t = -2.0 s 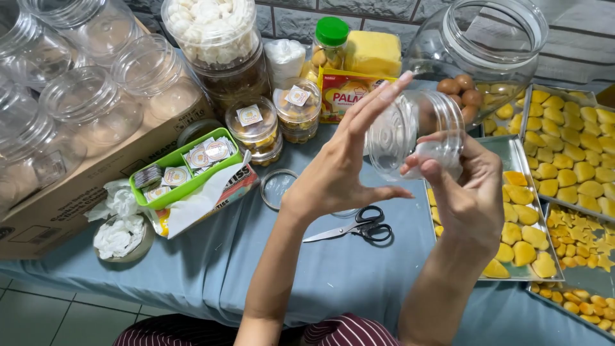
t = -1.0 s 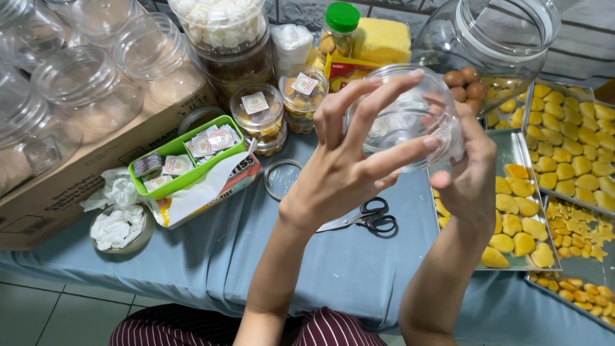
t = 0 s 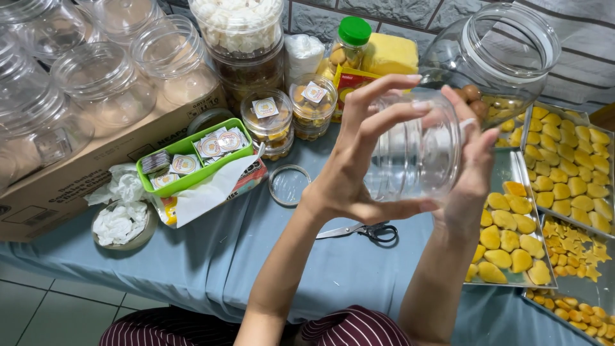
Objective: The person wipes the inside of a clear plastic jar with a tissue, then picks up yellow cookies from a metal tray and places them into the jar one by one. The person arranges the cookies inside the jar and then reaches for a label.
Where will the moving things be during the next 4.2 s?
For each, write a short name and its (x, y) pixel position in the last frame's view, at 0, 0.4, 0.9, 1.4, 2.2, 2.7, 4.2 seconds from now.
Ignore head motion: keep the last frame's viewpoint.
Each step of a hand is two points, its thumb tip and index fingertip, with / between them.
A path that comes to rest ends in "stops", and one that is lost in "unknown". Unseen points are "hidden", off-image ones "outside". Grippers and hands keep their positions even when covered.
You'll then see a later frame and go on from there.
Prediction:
small clear plastic jar: (413, 146) (431, 167) (423, 151) (415, 150) (418, 175) (448, 182) (462, 162)
crumpled white tissue: (461, 130) (482, 136) (450, 177) (447, 163) (423, 152) hidden (443, 146)
left hand: (434, 203)/(418, 109) (467, 221)/(481, 135) (402, 167)/(412, 96) (415, 152)/(414, 82) (428, 219)/(454, 170) (455, 235)/(470, 169) (473, 232)/(427, 107)
right hand: (498, 133)/(448, 89) (563, 196)/(498, 100) (463, 194)/(509, 171) (455, 183)/(469, 130) (450, 129)/(427, 115) (478, 133)/(465, 115) (412, 148)/(499, 153)

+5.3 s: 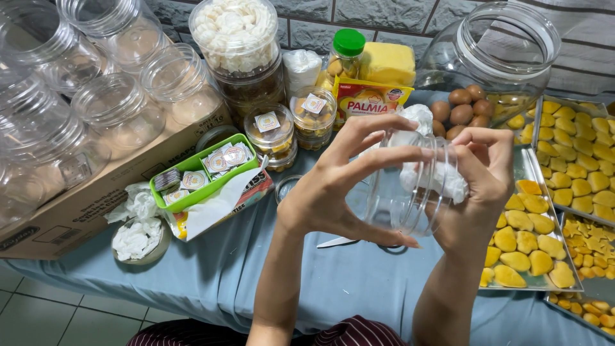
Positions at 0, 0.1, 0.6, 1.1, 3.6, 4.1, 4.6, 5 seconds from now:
small clear plastic jar: (408, 183) (406, 177) (386, 184) (403, 203) (407, 172) (393, 181) (410, 178) (407, 168)
crumpled white tissue: (434, 175) (432, 179) (432, 197) (438, 179) hidden (549, 240) (400, 157) (378, 181)
left hand: (412, 245)/(420, 155) (415, 241)/(412, 142) (393, 248)/(393, 154) (400, 265)/(418, 171) (385, 187)/(409, 124) (357, 171)/(402, 121) (372, 178)/(411, 122) (338, 180)/(403, 123)
right hand: (408, 166)/(430, 156) (389, 179)/(426, 162) (400, 184)/(409, 179) (401, 169)/(469, 171) unknown

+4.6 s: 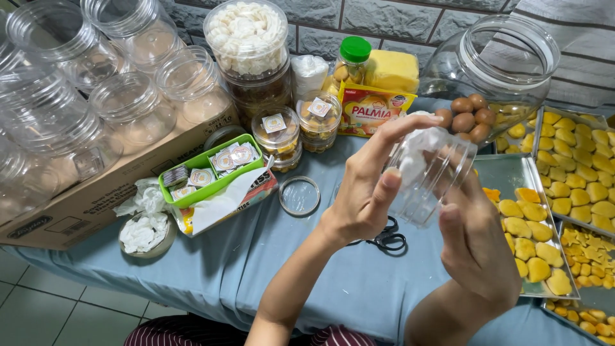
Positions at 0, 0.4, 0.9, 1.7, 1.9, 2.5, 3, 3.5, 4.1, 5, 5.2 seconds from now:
small clear plastic jar: (428, 175) (424, 165) (414, 170) (409, 165) (391, 159) (379, 172) (418, 185) (407, 161) (429, 164) (445, 179) (461, 184)
crumpled white tissue: (415, 156) (393, 178) (370, 180) (409, 200) (483, 200) (544, 198) (427, 157) (404, 178) (427, 166) (448, 159) (440, 167)
left hand: (391, 173)/(427, 121) (357, 174)/(420, 122) (331, 155)/(419, 122) (354, 208)/(409, 129) (322, 169)/(391, 114) (293, 144)/(387, 124) (356, 185)/(437, 137) (370, 191)/(415, 121) (411, 207)/(434, 132) (441, 208)/(461, 147) (463, 235)/(483, 173)
right hand: (449, 209)/(420, 161) (468, 291)/(398, 189) (350, 288)/(373, 203) (393, 228)/(401, 194) (467, 217)/(466, 201) (614, 267)/(573, 185) (415, 173)/(425, 172) (495, 188)/(404, 167) (442, 192)/(433, 169) (456, 168)/(463, 166) (464, 157)/(468, 157)

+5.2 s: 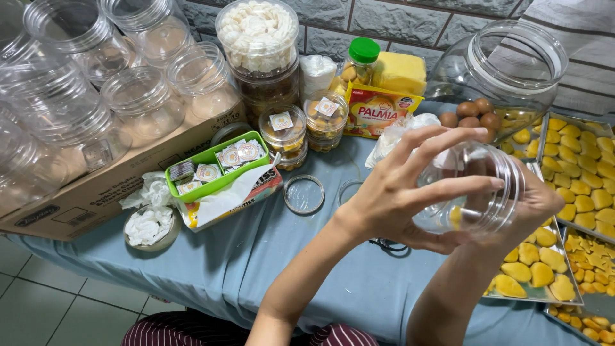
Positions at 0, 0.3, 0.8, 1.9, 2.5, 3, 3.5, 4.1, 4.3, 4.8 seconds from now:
small clear plastic jar: (466, 190) (460, 188) (436, 180) (406, 157) (419, 169) (454, 191) (447, 185) (423, 170) (406, 161) (418, 169)
crumpled white tissue: (444, 173) (425, 179) (408, 167) (389, 145) (396, 174) (427, 178) (424, 213) (461, 178) (467, 164) (402, 163)
left hand: (466, 241)/(489, 180) (472, 238)/(487, 195) (452, 221)/(469, 176) (364, 158)/(405, 112) (371, 163)/(424, 121) (407, 196)/(460, 146) (411, 203)/(459, 150) (393, 183)/(427, 127) (361, 158)/(407, 115) (380, 177)/(415, 125)
right hand: (469, 164)/(472, 164) (456, 180)/(462, 158) (422, 181)/(423, 157) (434, 187)/(410, 159) (424, 240)/(409, 191) (417, 195)/(448, 184) (416, 199)/(426, 222) (486, 195)/(462, 208) (477, 179)/(479, 180) (452, 207)/(413, 176)

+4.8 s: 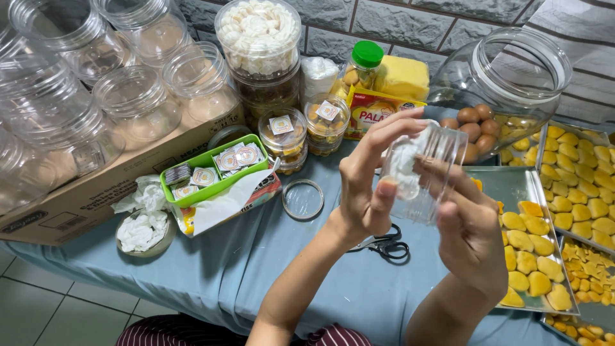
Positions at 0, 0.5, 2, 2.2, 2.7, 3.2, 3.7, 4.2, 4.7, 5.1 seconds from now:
small clear plastic jar: (423, 173) (417, 161) (387, 140) (400, 155) (428, 175) (402, 149) (393, 167) (407, 196) (411, 172) (415, 152)
crumpled white tissue: (404, 165) (395, 183) (383, 163) (410, 143) (471, 173) (434, 141) (443, 164) (452, 184) (450, 182) (431, 159)
left hand: (384, 181)/(420, 127) (344, 177)/(421, 116) (362, 121)/(369, 144) (389, 136)/(392, 158) (407, 163)/(400, 182) (358, 141)/(382, 160) (412, 157)/(395, 175) (403, 159)/(380, 191) (358, 121)/(382, 126) (425, 198)/(405, 109)
right hand: (455, 211)/(415, 179) (391, 211)/(409, 174) (377, 185)/(375, 140) (396, 187)/(385, 145) (481, 153)/(449, 120) (450, 154)/(448, 106) (437, 146)/(408, 115) (455, 153)/(408, 133) (502, 145)/(445, 177) (485, 151)/(424, 142)

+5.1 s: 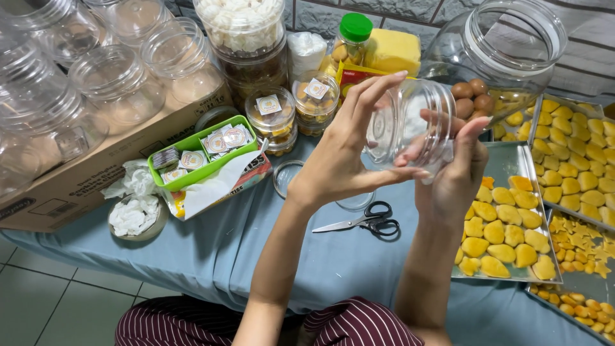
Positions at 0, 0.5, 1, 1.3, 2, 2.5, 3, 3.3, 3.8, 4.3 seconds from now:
small clear plastic jar: (410, 127) (395, 127) (408, 128) (398, 128) (406, 133) (402, 124) (413, 122) (415, 132) (408, 135) (409, 141)
crumpled white tissue: (428, 135) (426, 144) (394, 107) (389, 133) (394, 111) (399, 138) (406, 138) (408, 112) (382, 164) (399, 119)
left hand: (420, 175)/(399, 79) (371, 128)/(382, 74) (392, 133)/(395, 76) (370, 126)/(395, 78) (371, 136)/(394, 73) (386, 164)/(381, 71) (401, 141)/(388, 67) (403, 148)/(402, 75) (365, 120)/(403, 80) (381, 125)/(410, 91)
right hand: (484, 123)/(420, 117) (442, 147)/(442, 100) (467, 142)/(415, 110) (478, 195)/(383, 159) (378, 201)/(407, 100) (385, 173)/(394, 154) (401, 158)/(401, 145) (393, 171)/(416, 110) (377, 210)/(379, 170) (348, 227)/(386, 128)

